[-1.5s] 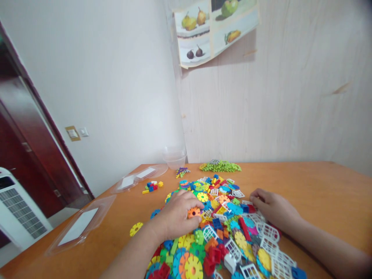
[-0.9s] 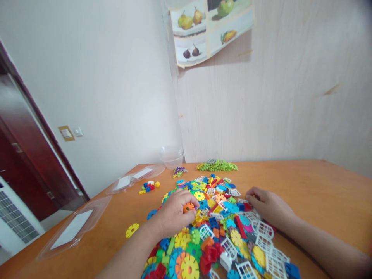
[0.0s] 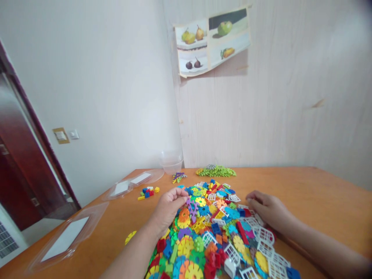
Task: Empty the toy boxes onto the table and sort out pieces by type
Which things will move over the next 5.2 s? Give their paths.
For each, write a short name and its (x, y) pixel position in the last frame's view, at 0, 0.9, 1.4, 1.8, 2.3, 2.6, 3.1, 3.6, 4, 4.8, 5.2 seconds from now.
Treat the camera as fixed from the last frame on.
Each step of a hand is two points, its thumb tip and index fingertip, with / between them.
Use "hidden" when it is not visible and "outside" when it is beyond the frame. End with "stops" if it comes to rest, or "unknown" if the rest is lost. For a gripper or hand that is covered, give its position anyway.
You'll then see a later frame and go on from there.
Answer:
purple plastic toy piece: (191, 207) (188, 183) (183, 176) stops
light blue snowflake disc: hidden (180, 189) (180, 189) (180, 189) (180, 189) (183, 192) (190, 198) (199, 207) (204, 224) stops
left hand: (189, 198)/(188, 197) (167, 186)/(168, 187) (162, 192)/(163, 194) (164, 194)/(165, 195) (164, 194)/(165, 196) (167, 195)/(169, 196) (173, 196)/(177, 194) (176, 196)/(179, 196) (181, 198)/(184, 198) (191, 212)/(195, 211) (194, 218)/(198, 217)
right hand: (249, 200)/(248, 204) (193, 183)/(194, 186) (188, 176)/(187, 177) (183, 178)/(185, 176) (182, 178)/(183, 178) (175, 194)/(179, 192) (186, 200)/(186, 200) (203, 216)/(198, 209) (216, 199)/(218, 201) (228, 197)/(227, 199) (244, 190)/(243, 192)

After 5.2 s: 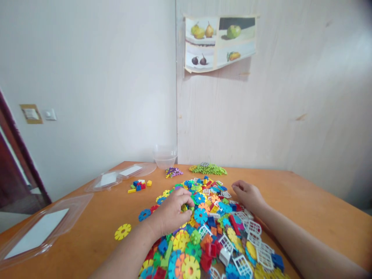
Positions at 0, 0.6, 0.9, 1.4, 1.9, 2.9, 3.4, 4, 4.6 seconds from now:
small green toy peg: hidden hidden hidden (188, 206) (167, 198) (135, 187) (135, 187) hidden hidden
left hand: (190, 211)/(194, 210) (191, 211)/(194, 212) (186, 214)/(195, 210) (191, 208)/(194, 210) (140, 183)/(141, 183) (131, 189)/(131, 186) (134, 186)/(134, 182) (166, 185)/(167, 183) (181, 223)/(192, 216)

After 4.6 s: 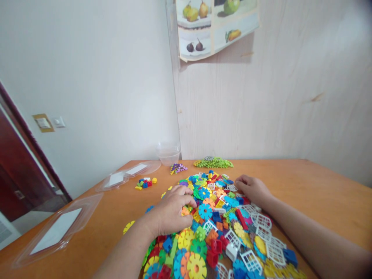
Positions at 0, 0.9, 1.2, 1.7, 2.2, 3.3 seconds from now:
small blue toy peg: hidden hidden hidden hidden (181, 196) (139, 187)
left hand: (186, 218)/(197, 211) (192, 213)/(196, 212) (191, 214)/(197, 214) (189, 216)/(196, 215) (185, 200)/(190, 201) (141, 183)/(140, 183)

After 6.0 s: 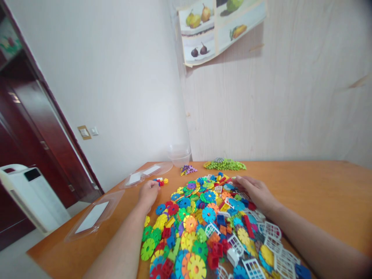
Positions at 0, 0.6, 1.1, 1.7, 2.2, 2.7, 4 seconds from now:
left hand: (159, 185)/(160, 186) (181, 186)/(181, 186) (181, 186)/(181, 187) (185, 187)/(188, 186) (188, 189)/(190, 189) (191, 194)/(194, 190) (198, 199)/(199, 196)

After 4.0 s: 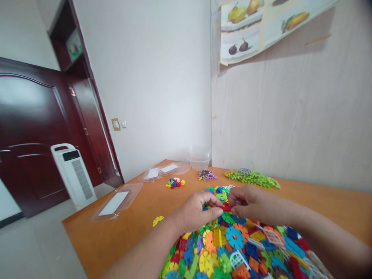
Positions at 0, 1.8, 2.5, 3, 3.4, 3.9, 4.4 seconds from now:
small red toy peg: (227, 208) hidden (171, 182) (171, 182) (171, 182) hidden hidden
small red toy peg: hidden hidden hidden (225, 207) (219, 202) (174, 183) (174, 185)
right hand: (237, 212)/(236, 211) (237, 193)/(233, 194) (235, 213)/(220, 205) (230, 207)/(219, 199) (221, 203)/(218, 196) (225, 190)/(224, 192) (227, 189)/(225, 192)

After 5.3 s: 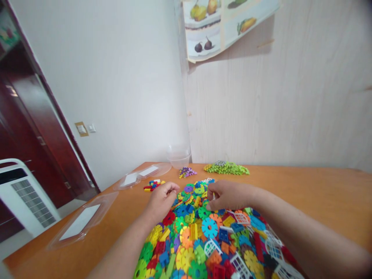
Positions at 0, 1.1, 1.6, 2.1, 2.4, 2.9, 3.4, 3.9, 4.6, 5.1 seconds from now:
small yellow toy peg: hidden (180, 185) (150, 184) (151, 182) (152, 184) (151, 193) stops
small yellow toy peg: hidden hidden hidden hidden hidden hidden hidden (198, 199) (178, 176) (150, 183)
left hand: (176, 191)/(180, 191) (179, 188)/(179, 187) (150, 186)/(151, 187) (151, 184)/(150, 186) (152, 185)/(152, 187) (151, 181)/(153, 182) (192, 196)/(196, 188) (196, 203)/(199, 200) (175, 176)/(174, 177) (148, 186)/(149, 186)
right hand: (212, 209)/(213, 204) (196, 186)/(198, 189) (204, 174)/(208, 179) (208, 171)/(210, 175) (207, 172)/(210, 177) (206, 175)/(209, 179) (209, 193)/(207, 195) (207, 199)/(203, 200) (202, 194)/(204, 198) (203, 193)/(207, 198)

